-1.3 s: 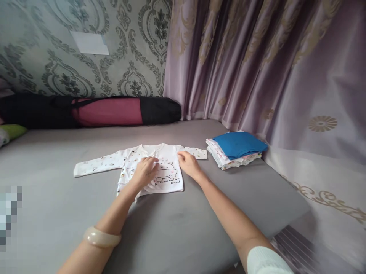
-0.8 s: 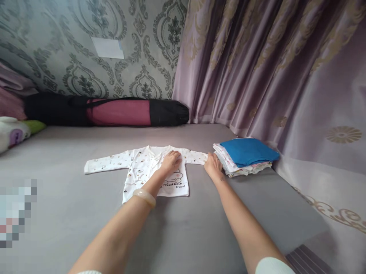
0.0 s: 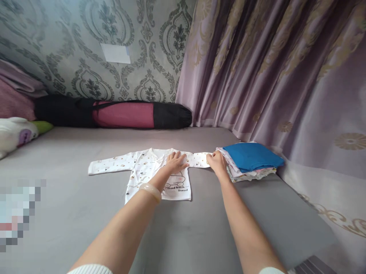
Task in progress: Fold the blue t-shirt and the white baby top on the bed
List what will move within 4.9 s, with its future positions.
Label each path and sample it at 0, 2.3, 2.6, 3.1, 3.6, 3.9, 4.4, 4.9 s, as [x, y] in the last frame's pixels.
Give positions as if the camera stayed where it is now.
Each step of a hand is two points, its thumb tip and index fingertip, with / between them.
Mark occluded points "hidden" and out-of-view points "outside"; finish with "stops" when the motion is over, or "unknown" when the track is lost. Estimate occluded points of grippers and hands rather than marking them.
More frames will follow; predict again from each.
left hand: [188, 165]/[186, 156] [159, 167]/[162, 159] [158, 168]/[162, 163] [159, 169]/[162, 163] [162, 169]/[160, 161] [162, 169]/[160, 161] [127, 159]/[122, 156] [108, 167]/[102, 167]
right hand: [210, 156]/[210, 156] [165, 154]/[162, 152] [161, 161]/[157, 155] [169, 159]/[177, 153] [175, 157]/[183, 153] [175, 156]/[183, 152] unknown

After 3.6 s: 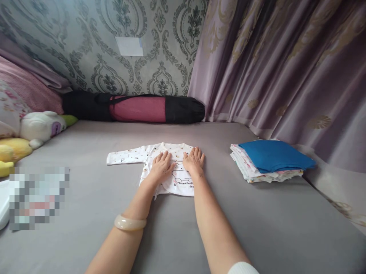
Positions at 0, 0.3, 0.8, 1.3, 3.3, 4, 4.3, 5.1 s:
left hand: [174, 164]/[172, 155] [174, 163]/[171, 155] [141, 152]/[136, 149] [124, 158]/[119, 158] [113, 156]/[114, 151] [113, 146]/[117, 140] [126, 144]/[132, 137] [149, 149]/[149, 143]

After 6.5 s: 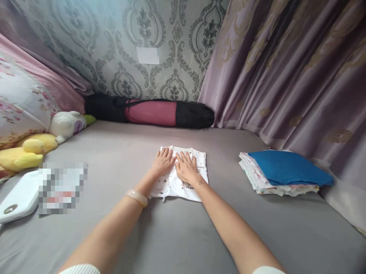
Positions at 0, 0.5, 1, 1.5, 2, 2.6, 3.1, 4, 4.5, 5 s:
white patterned baby top: [181, 173] [181, 173] [181, 173] [181, 173] [181, 173] [181, 173] [181, 173] [180, 169] [181, 171] [181, 183]
left hand: [175, 159]/[172, 151] [172, 156]/[168, 148] [172, 156]/[168, 149] [180, 157]/[176, 150] [179, 158]/[176, 150] [176, 184]/[178, 171] [173, 200]/[176, 184] [171, 187]/[171, 188] [149, 189]/[163, 184] [141, 211]/[162, 202]

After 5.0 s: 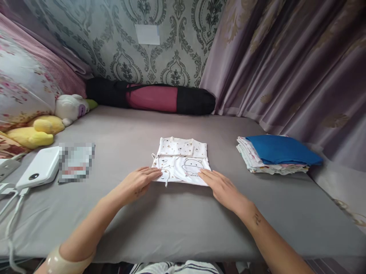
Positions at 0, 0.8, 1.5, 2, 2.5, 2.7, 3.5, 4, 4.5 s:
white patterned baby top: [182, 161] [183, 154] stops
left hand: [146, 181]/[165, 175] [159, 154]/[167, 149] [162, 147]/[166, 145] [162, 142]/[163, 144] [163, 140]/[161, 143] [161, 141]/[160, 144] [181, 150]/[181, 144] [181, 151]/[181, 146] [180, 151]/[175, 144]
right hand: [220, 186]/[197, 175] [210, 160]/[199, 151] [207, 154]/[200, 146] [208, 149]/[206, 144] [209, 150]/[205, 145] [208, 150]/[204, 146] [184, 151]/[183, 143] [184, 153]/[182, 146] [186, 152]/[189, 145]

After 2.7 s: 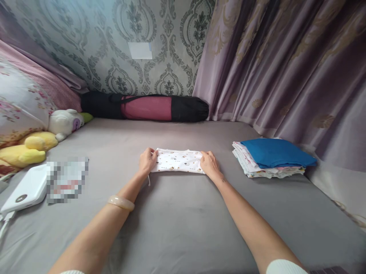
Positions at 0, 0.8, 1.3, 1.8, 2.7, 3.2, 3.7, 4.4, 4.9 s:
left hand: [157, 151]/[156, 153] [177, 159]/[177, 152] [177, 160]/[177, 154] [176, 159]/[171, 152] [162, 157]/[158, 151] [162, 155]/[159, 149] [167, 159]/[164, 152] [174, 160]/[172, 155] [174, 160]/[172, 154]
right hand: [204, 157]/[200, 153] [180, 160]/[178, 151] [180, 162]/[178, 154] [182, 161]/[185, 152] [197, 159]/[201, 152] [196, 158]/[200, 150] [193, 160]/[196, 152] [184, 162]/[187, 153] [184, 161]/[186, 152]

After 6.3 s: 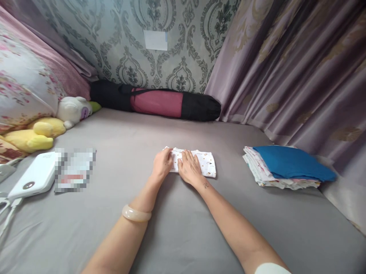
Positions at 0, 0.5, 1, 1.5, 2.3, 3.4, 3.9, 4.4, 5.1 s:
left hand: [170, 154]/[175, 151] [158, 146]/[160, 146] [158, 147]/[160, 146] [158, 147]/[160, 146] [156, 146]/[158, 145] [177, 160]/[180, 154] [183, 158]/[186, 156] [184, 158]/[186, 156] [184, 158]/[184, 154]
right hand: [180, 160]/[183, 151] [171, 160]/[175, 151] [170, 159]/[173, 151] [164, 160]/[167, 151] [159, 159]/[163, 149] [180, 161]/[180, 152] [186, 159]/[188, 152] [187, 160]/[189, 152] [190, 159]/[195, 152]

